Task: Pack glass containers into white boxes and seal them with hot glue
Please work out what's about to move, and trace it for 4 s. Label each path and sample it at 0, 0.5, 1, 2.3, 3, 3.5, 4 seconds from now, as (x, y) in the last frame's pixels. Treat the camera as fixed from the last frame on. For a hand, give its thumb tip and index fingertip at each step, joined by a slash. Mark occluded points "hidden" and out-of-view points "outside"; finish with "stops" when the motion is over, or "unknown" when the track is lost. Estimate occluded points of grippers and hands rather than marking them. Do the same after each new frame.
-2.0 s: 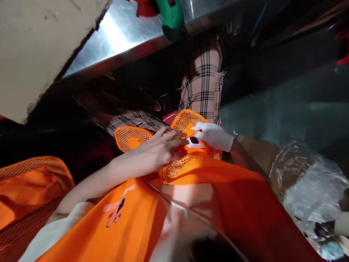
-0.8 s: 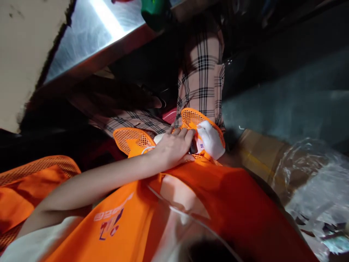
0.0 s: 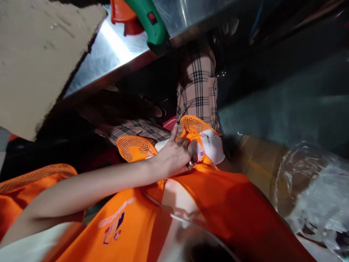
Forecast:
white power bank: (197, 151) (141, 139) (121, 134) (141, 128) (138, 130) (140, 132) (142, 135)
white charging cable: (164, 209) (85, 218) (3, 220) (20, 194) outside hidden outside
left hand: (192, 163)/(194, 142) (128, 164)/(133, 126) (50, 161)/(77, 131) (78, 123)/(101, 120) (57, 123)/(90, 118) outside/(26, 104) (62, 129)/(88, 117)
right hand: (202, 135)/(200, 137) (157, 140)/(148, 122) (116, 143)/(124, 132) (131, 131)/(144, 127) (131, 133)/(136, 128) unknown

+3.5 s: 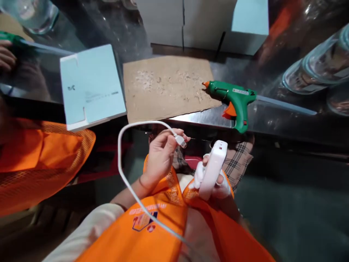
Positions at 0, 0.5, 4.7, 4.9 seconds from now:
white power bank: (196, 168) (198, 172) hidden (200, 161)
white charging cable: (119, 164) (125, 171) hidden hidden
left hand: (175, 134)/(181, 133) (181, 149)/(187, 147) unknown

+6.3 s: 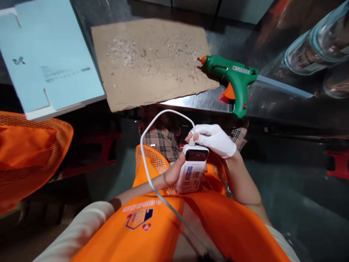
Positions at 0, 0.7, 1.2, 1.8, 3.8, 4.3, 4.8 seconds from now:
white power bank: (193, 169) (208, 157) (289, 178) (261, 167) (230, 151) (232, 154) (234, 157)
white charging cable: (142, 144) (167, 113) (226, 119) (211, 121) (135, 86) (180, 134) (210, 167)
left hand: (178, 150)/(206, 164) (205, 135)/(223, 163) (283, 123)/(336, 182) (256, 124)/(297, 168) (213, 143)/(243, 137) unknown
right hand: (189, 137)/(188, 141) (228, 116)/(218, 126) outside/(317, 101) (307, 95)/(278, 104) (296, 139)/(253, 108) unknown

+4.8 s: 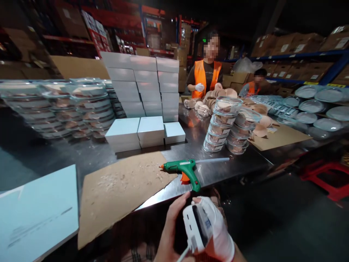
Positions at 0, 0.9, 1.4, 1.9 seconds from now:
white charging cable: (184, 254) (173, 247) (165, 242) (158, 241)
right hand: (192, 222)/(193, 202) (194, 223)/(197, 195) (189, 232)/(191, 199) (187, 230)/(190, 198)

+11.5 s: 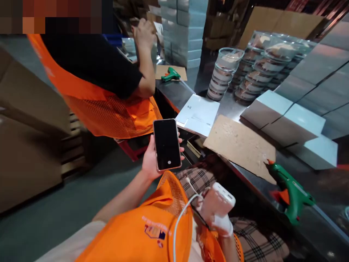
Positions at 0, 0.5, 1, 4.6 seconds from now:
white power bank: hidden (218, 212) (212, 209) (219, 199)
white charging cable: hidden (188, 232) (187, 235) (176, 252)
smartphone: (167, 144) (183, 158) (185, 159) hidden
left hand: (153, 134)/(177, 132) (173, 144)/(194, 149) (174, 146)/(194, 150) (179, 172)/(172, 182)

